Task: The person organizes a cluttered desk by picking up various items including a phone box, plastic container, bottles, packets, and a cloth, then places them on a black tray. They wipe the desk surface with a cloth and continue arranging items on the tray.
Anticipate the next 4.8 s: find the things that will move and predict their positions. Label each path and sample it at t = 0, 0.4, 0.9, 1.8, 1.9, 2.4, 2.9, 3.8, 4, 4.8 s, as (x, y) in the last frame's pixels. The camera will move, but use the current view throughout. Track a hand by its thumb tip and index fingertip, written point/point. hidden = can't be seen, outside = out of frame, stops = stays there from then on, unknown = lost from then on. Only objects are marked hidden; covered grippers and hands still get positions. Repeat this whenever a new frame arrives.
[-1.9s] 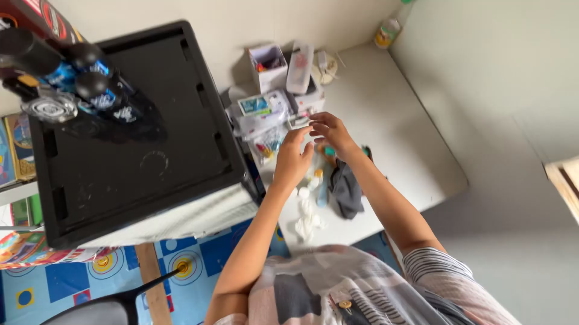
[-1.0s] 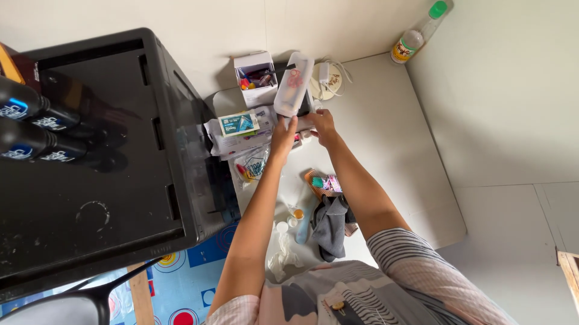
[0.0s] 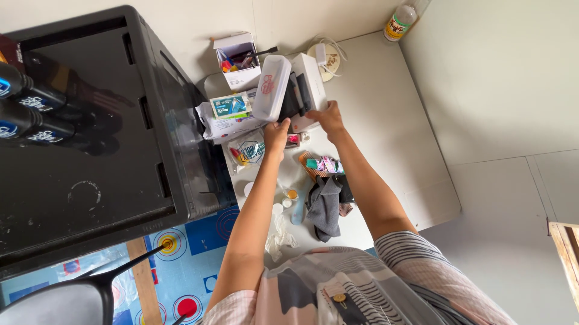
white phone box: (309, 88) (316, 93) (294, 105) (176, 120) (165, 120) (79, 124) (49, 54) outside outside (16, 53)
black Hannah Martin box: (289, 101) (289, 114) stops
left hand: (289, 119)/(285, 126) (292, 120)/(288, 119) (301, 121)/(269, 107) (148, 212)/(124, 163) (128, 213)/(106, 165) (96, 200)/(53, 154) (96, 156)/(53, 109) outside outside (30, 135)/(18, 95)
right hand: (303, 115)/(322, 104) (322, 116)/(335, 109) (311, 138)/(309, 114) (216, 170)/(222, 147) (204, 163)/(201, 132) (38, 141)/outside (42, 128)/(54, 52) outside (19, 64)/outside (58, 72)/(48, 39)

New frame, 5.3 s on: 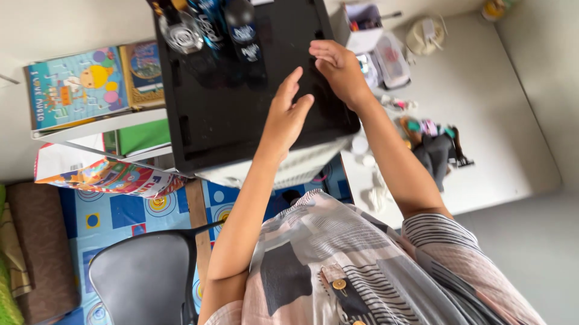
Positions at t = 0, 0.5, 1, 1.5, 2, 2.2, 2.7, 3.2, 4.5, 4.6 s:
open white box with cable and small items: (362, 27) (362, 27) (362, 27) (362, 27) (373, 17) (385, 6) outside outside outside outside
left hand: (309, 96)/(301, 70) (338, 134)/(342, 113) (422, 133)/(430, 115) (382, 95)/(379, 82) (367, 82)/(362, 72) (360, 72)/(354, 73) (367, 40)/(361, 32) (298, 5)/(290, 3) outside outside
right hand: (320, 63)/(311, 45) (382, 106)/(378, 94) (408, 87)/(415, 78) (390, 45)/(387, 22) (384, 32)/(386, 22) (397, 23)/(406, 20) outside outside outside outside

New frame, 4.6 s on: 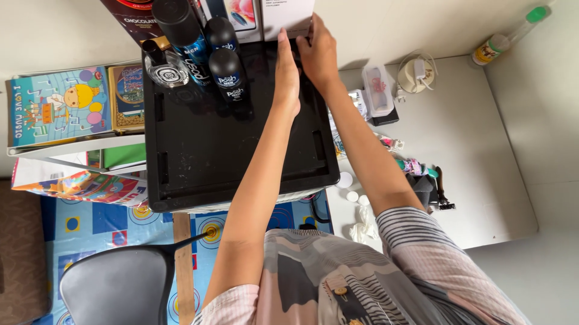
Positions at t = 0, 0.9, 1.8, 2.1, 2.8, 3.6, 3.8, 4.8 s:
open white box with cable and small items: (288, 16) (286, 3) stops
translucent plastic case: (377, 89) (377, 89) (385, 82) (380, 91) (362, 101) (392, 82) (371, 69) (290, 48)
black Hannah Martin box: (385, 116) (385, 116) (385, 116) (385, 116) (374, 101) (381, 117) stops
left hand: (281, 36)/(282, 30) (402, 124)/(389, 103) (367, 119)/(366, 116) (387, 99)/(377, 105) (366, 113)/(350, 110) (398, 104)/(373, 95) (381, 94)/(353, 89) (233, 100)/(235, 87)
right hand: (302, 38)/(302, 19) (391, 107)/(389, 100) (375, 104)/(389, 87) (371, 114)/(385, 98) (370, 114)/(392, 103) (394, 100)/(390, 98) (412, 96)/(382, 74) (326, 21)/(329, 27)

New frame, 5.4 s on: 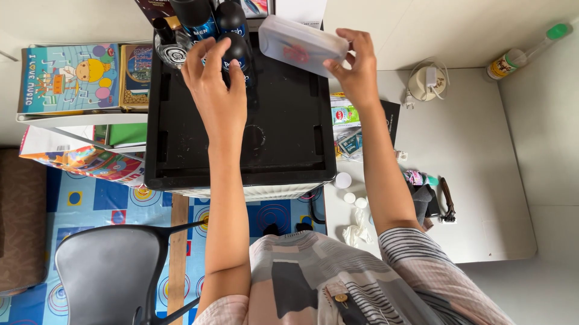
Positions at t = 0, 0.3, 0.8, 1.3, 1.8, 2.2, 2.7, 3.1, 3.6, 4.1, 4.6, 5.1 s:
translucent plastic case: (302, 47) (294, 40) (286, 32) (277, 32) (273, 33) (273, 32) (271, 34) (271, 34) (271, 34) (256, 31) (266, 34) (277, 39)
black Posh Men spray bottle: (235, 56) (234, 57) (236, 59) (237, 60) (236, 63) (234, 62) (213, 71) (188, 62) stops
black Posh Men spray bottle: (232, 20) (232, 20) (232, 20) (232, 20) (232, 20) (232, 20) (232, 35) (220, 49) stops
left hand: (231, 61)/(229, 40) (229, 64)/(227, 42) (238, 70)/(231, 39) (239, 67)/(228, 36) (240, 71)/(227, 40) (244, 73)/(212, 38) (227, 79)/(191, 51) (202, 76)/(162, 43) (202, 74)/(160, 36) (186, 78)/(142, 53) (224, 86)/(218, 66) (251, 90)/(256, 76)
right hand: (325, 62)/(337, 34) (325, 53)/(324, 26) (322, 46)/(321, 12) (310, 44)/(311, 13) (307, 49)/(307, 13) (296, 47)/(310, 16) (244, 47)/(225, 9) (202, 70)/(215, 16) (213, 74)/(223, 43) (286, 43)/(282, 7) (303, 34)/(310, 24) (315, 20)/(319, 30)

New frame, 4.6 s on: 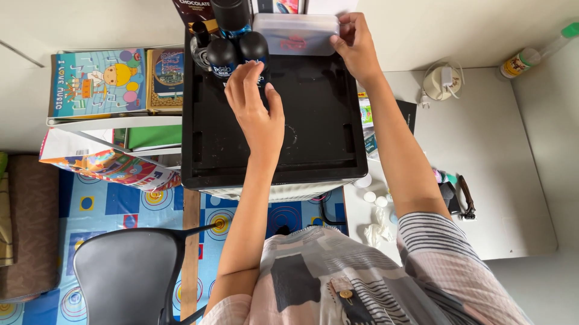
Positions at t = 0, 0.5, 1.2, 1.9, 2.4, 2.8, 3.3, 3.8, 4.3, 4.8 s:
black Hannah Martin box: (407, 117) (407, 117) (407, 117) (407, 117) (405, 115) (415, 113) (423, 78) (337, 83) (325, 83) (320, 82)
left hand: (264, 85)/(262, 66) (288, 89)/(294, 76) (328, 93)/(321, 62) (427, 128)/(430, 105) (403, 149)/(401, 133) (403, 145)/(402, 135) (417, 124)/(425, 101) (316, 116)/(312, 87) (318, 113)/(322, 88) (346, 108)/(344, 80)
right hand: (331, 36)/(339, 25) (343, 22)/(346, 31) (346, 42)/(346, 31) (423, 122)/(430, 117) (385, 136)/(418, 121) (404, 124)/(421, 126) (433, 112)/(443, 76) (362, 110)/(353, 67) (344, 57)/(343, 44) (328, 29)/(350, 36)

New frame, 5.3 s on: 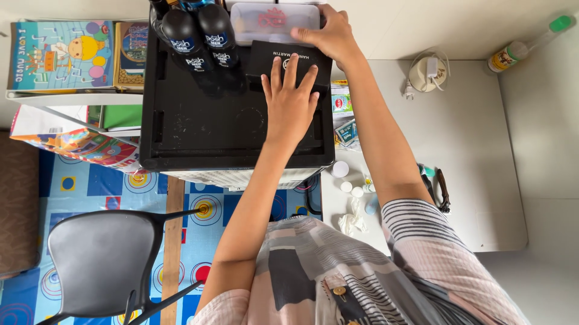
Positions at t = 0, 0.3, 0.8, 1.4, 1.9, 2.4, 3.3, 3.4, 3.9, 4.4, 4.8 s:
translucent plastic case: (275, 23) (289, 24) (335, 40) (316, 52) (299, 46) stops
black Hannah Martin box: (290, 66) (289, 70) (284, 64) (268, 44) (261, 39) stops
left hand: (315, 94)/(315, 69) (311, 104)/(313, 77) (328, 97)/(314, 68) (265, 82)/(280, 68) (270, 84)/(274, 53) (270, 84)/(271, 53) (291, 109)/(291, 76) (295, 112)/(300, 83) (338, 131)/(346, 115) (388, 144)/(393, 133) (348, 141)/(345, 130)
right hand: (292, 32)/(312, 8) (303, 44)/(325, 27) (342, 57)/(368, 51) (305, 92)/(344, 54) (298, 84)/(307, 53) (301, 85)/(304, 55) (308, 93)/(309, 59) (310, 97)/(315, 65) (397, 120)/(395, 109) (415, 132)/(412, 124) (387, 125)/(386, 118)

